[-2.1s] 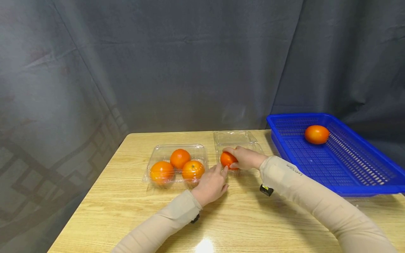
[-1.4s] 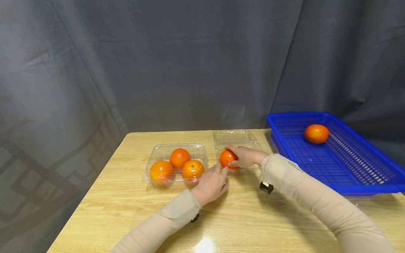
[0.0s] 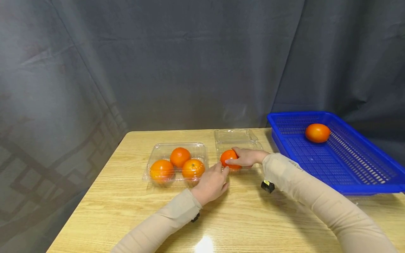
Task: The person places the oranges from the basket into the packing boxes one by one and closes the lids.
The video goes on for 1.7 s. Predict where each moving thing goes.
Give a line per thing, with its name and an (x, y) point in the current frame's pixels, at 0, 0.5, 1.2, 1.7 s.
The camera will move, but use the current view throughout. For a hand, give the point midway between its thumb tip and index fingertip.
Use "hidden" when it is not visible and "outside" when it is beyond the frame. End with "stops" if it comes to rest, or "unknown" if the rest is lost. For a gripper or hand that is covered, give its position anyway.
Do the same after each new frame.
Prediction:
right hand: (231, 157) (232, 155) (239, 148) (247, 142)

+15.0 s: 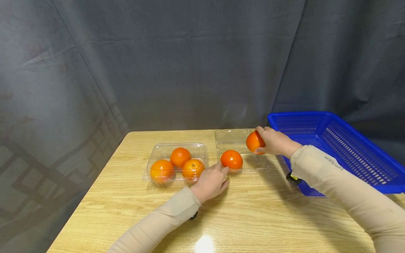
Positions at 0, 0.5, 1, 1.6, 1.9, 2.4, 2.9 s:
orange fruit: hidden (253, 146) (251, 149) (249, 152) stops

